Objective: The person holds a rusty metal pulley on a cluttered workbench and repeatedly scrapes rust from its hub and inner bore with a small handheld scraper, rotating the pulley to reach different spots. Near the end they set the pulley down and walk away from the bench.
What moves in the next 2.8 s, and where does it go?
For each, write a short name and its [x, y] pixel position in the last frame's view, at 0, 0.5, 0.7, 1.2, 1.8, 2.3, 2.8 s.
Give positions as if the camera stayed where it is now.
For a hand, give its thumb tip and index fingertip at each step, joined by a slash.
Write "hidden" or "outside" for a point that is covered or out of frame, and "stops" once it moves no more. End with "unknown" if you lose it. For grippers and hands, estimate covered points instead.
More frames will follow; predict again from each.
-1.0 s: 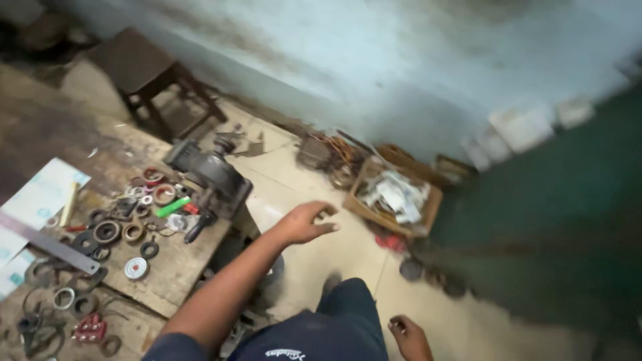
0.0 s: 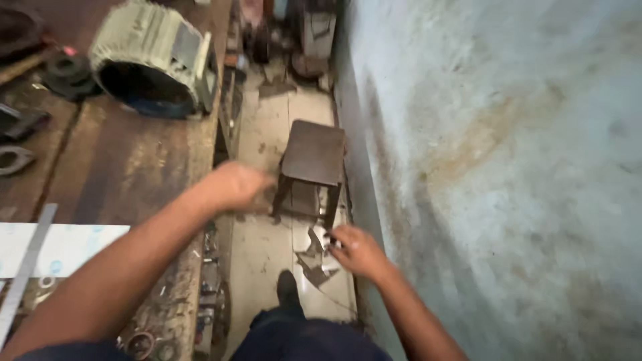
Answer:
yellow utility knife: hidden hidden hidden hidden [243, 87] [264, 154] outside
left hand: [267, 214]/[271, 187] [195, 61]/[181, 28] [186, 66]/[152, 30] [162, 126]/[127, 94] [189, 68]/[154, 43] [267, 165]/[241, 160] outside
right hand: [329, 244]/[328, 232] [277, 125]/[275, 116] [259, 108]/[258, 107] [206, 121]/[204, 117] [247, 79]/[244, 80] [253, 125]/[251, 126] outside

